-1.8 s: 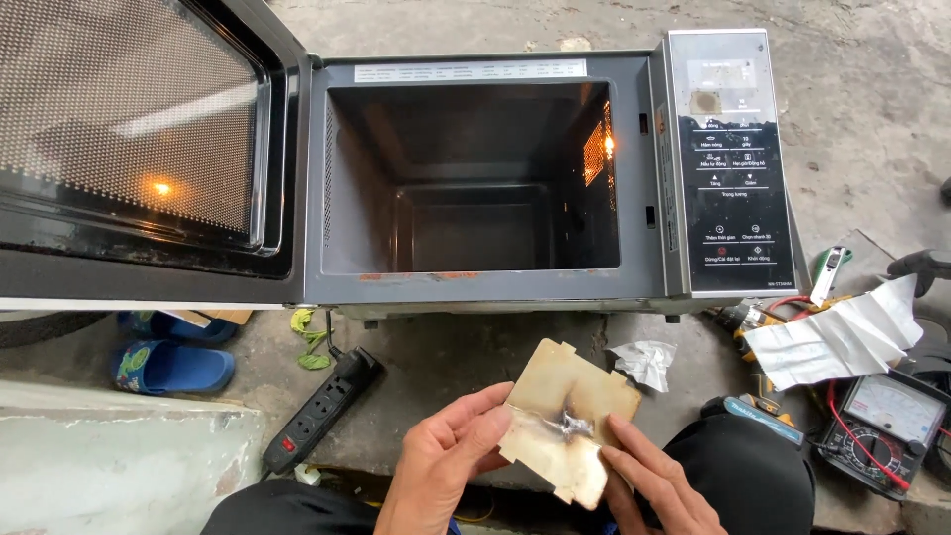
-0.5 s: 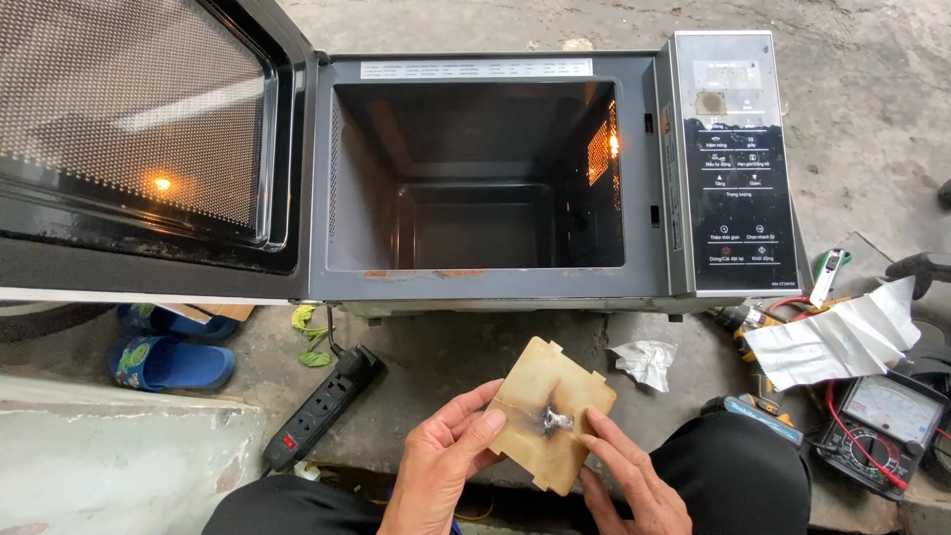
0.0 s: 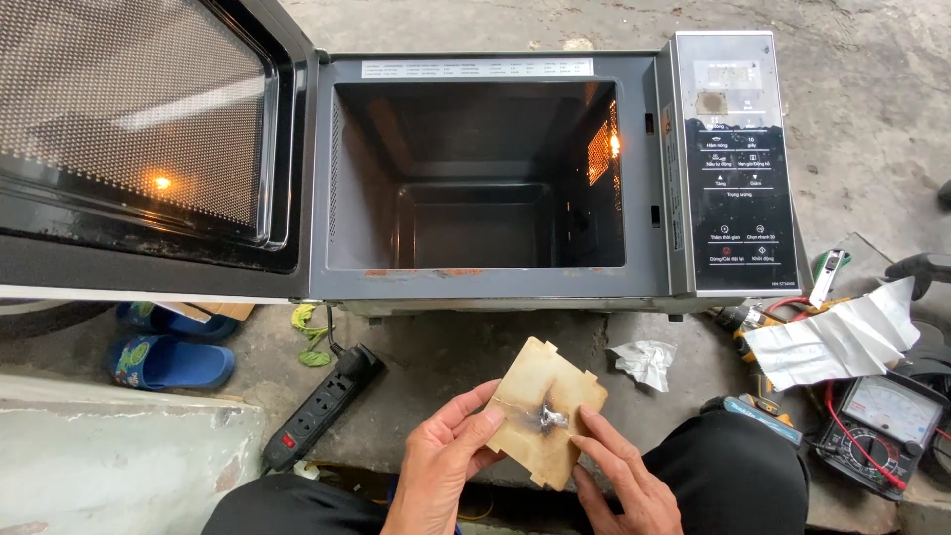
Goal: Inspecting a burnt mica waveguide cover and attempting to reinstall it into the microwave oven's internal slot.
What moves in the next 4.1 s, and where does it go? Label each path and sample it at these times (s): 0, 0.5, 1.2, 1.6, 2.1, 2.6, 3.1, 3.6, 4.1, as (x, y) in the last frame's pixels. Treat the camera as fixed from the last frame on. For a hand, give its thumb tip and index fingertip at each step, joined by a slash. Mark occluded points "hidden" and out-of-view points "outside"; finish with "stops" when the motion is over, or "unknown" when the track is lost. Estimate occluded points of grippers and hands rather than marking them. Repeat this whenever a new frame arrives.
burnt tan mica waveguide cover: (545, 413) (542, 414) (536, 420) (525, 418) (532, 433) (537, 436) (543, 423) (537, 434) (516, 429)
left hand: (493, 417)/(505, 392) (489, 419)/(501, 394) (481, 426)/(494, 401) (471, 423)/(481, 397) (474, 431)/(482, 400) (465, 413)/(467, 386) (428, 444)/(422, 404) (543, 513)/(492, 386) (523, 503)/(453, 376)
right hand: (575, 478)/(576, 444) (571, 478)/(572, 444) (567, 482)/(568, 445) (582, 488)/(581, 448) (611, 432)/(590, 428) (601, 447)/(594, 448) (604, 445)/(599, 443) (607, 454)/(599, 450) (603, 449)/(591, 439)

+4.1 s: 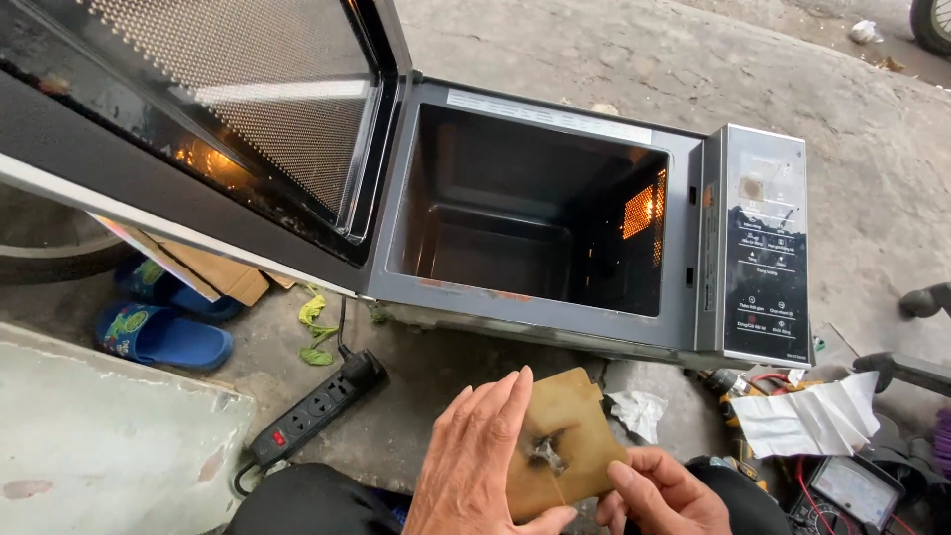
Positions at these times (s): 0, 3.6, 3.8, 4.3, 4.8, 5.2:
burnt tan mica waveguide cover: (553, 443) (556, 253) (556, 251) (568, 236) (602, 226) (607, 248)
left hand: (567, 509)/(527, 378) (537, 274)/(576, 214) (538, 274)/(574, 211) (546, 259)/(591, 197) (580, 252)/(631, 173) (500, 228)/(498, 145)
right hand: (622, 476)/(610, 467) (865, 393)/(873, 375) (821, 366)/(830, 350) (715, 278)/(718, 249) (645, 259)/(633, 221) (654, 291)/(643, 251)

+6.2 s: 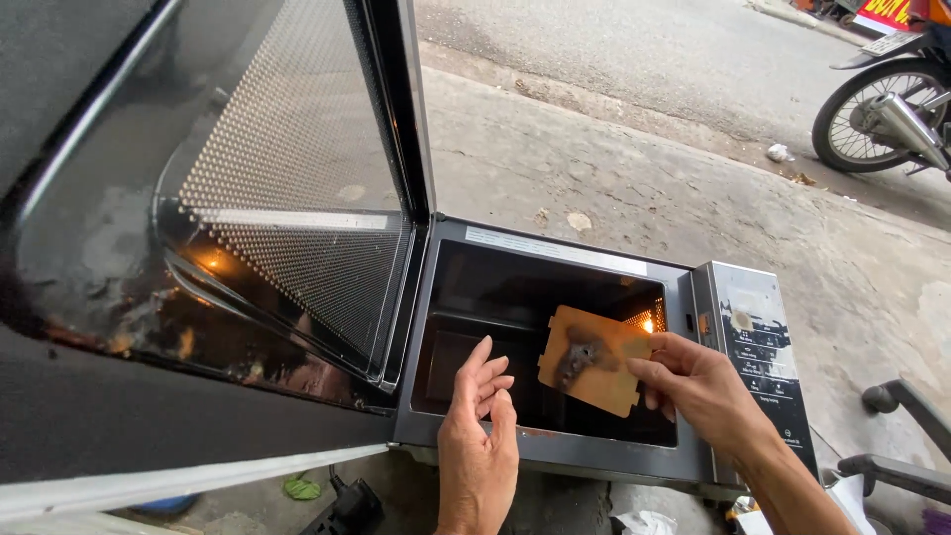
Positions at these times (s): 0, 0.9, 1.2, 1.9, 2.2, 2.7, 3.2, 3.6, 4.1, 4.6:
burnt tan mica waveguide cover: (591, 361) (616, 328) (615, 295) (607, 349) (609, 347) (588, 327) (596, 332) (575, 376) stops
left hand: (508, 405)/(489, 345) (571, 353)/(575, 349) (565, 324)/(570, 321) (591, 399)/(593, 307) (605, 387)/(611, 293) (586, 291)/(560, 332) (582, 300)/(599, 342) (588, 337)/(585, 387) (584, 333)/(589, 376) (582, 334)/(589, 378)
right hand: (635, 367)/(628, 351) (674, 340)/(656, 335) (688, 294)/(672, 299) (618, 329)/(612, 335) (622, 323)/(615, 332) (605, 322)/(615, 329) (606, 342)/(617, 335) (730, 262)/(744, 233) (723, 260)/(731, 242) (725, 260)/(731, 242)

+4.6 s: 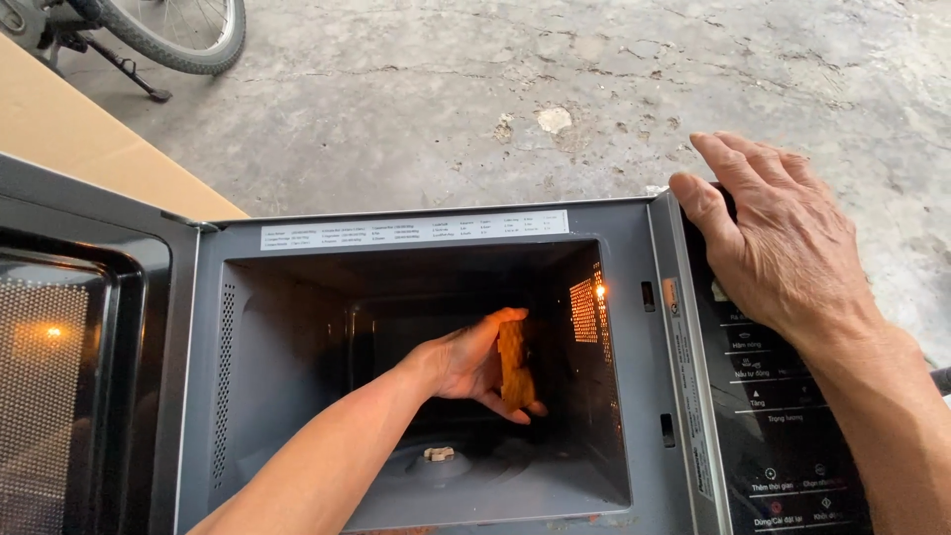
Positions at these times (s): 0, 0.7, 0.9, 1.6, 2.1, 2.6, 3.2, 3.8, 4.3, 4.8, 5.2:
burnt tan mica waveguide cover: (516, 366) (528, 364) (546, 360) (572, 373) (577, 362) (572, 364) (575, 366) (571, 348) stops
left hand: (523, 311)/(550, 360) (532, 307)/(555, 363) (541, 301)/(555, 342) (565, 342)/(565, 363) (558, 361)/(571, 358) (576, 320)/(578, 348) (578, 321)/(570, 334) (574, 373)/(558, 313) (570, 370)/(555, 312) (574, 362)/(548, 314) (574, 361)/(548, 316)
right hand: (685, 183)/(706, 137) (685, 183)/(709, 136) (685, 183)/(710, 137) (690, 182)/(716, 141) (686, 171)/(727, 137) (694, 172)/(731, 138) (686, 171)/(732, 135) (683, 174)/(722, 144) stops

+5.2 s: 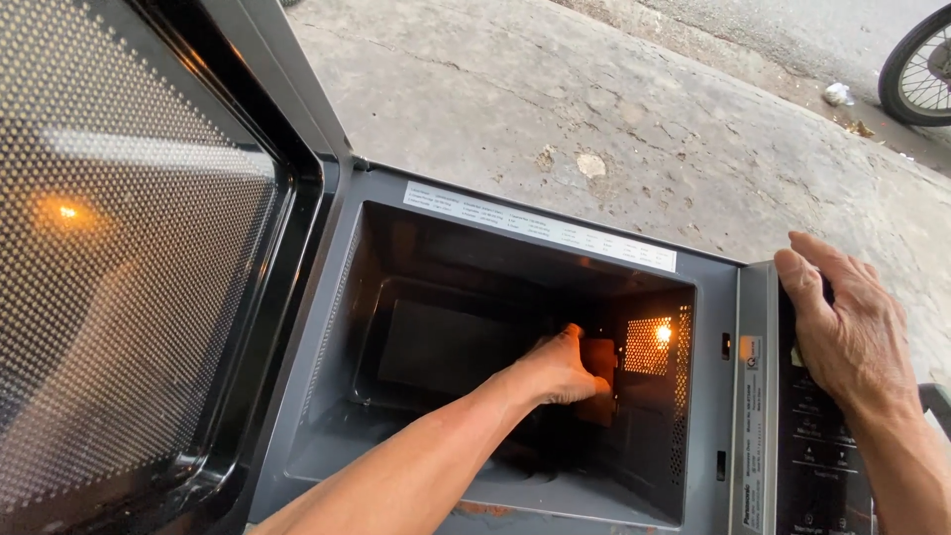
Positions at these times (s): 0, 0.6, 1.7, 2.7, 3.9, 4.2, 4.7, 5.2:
burnt tan mica waveguide cover: (596, 379) (606, 379) (605, 385) (606, 384) (613, 384) stops
left hand: (605, 389)/(577, 342) (606, 388)/(585, 346) (615, 403)/(589, 343) (612, 376)/(593, 342) (623, 370)/(601, 345) (629, 367)/(609, 355) (628, 364)/(609, 337) (620, 389)/(601, 337)

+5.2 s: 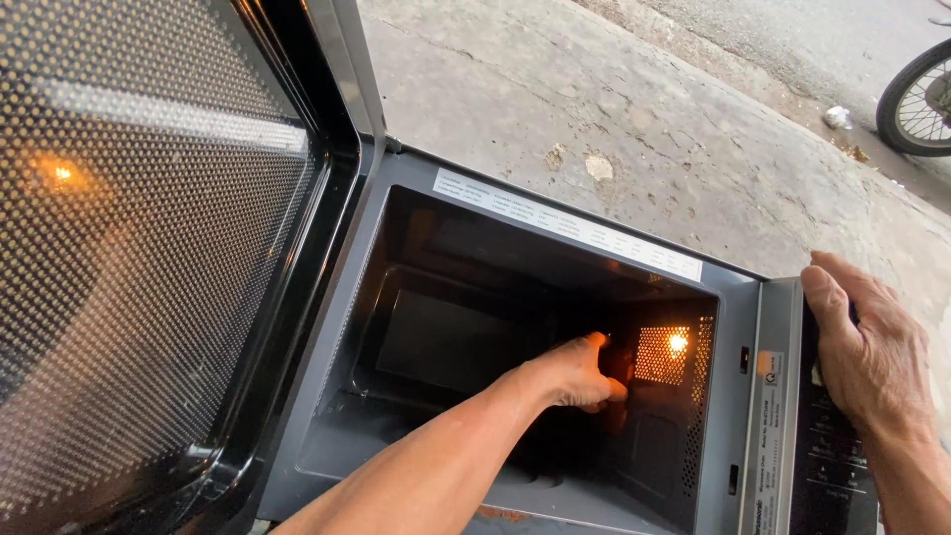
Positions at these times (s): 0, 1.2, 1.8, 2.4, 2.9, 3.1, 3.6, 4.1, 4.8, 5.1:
left hand: (620, 396)/(602, 343) (612, 390)/(582, 346) (616, 399)/(591, 344) (618, 399)/(596, 347) (618, 401)/(597, 348) stops
right hand: (808, 272)/(825, 261) (809, 275)/(823, 263) (817, 292)/(848, 267) (607, 467)/(606, 445) (593, 457)/(616, 460) (593, 452)/(607, 441) (590, 460)/(611, 457) stops

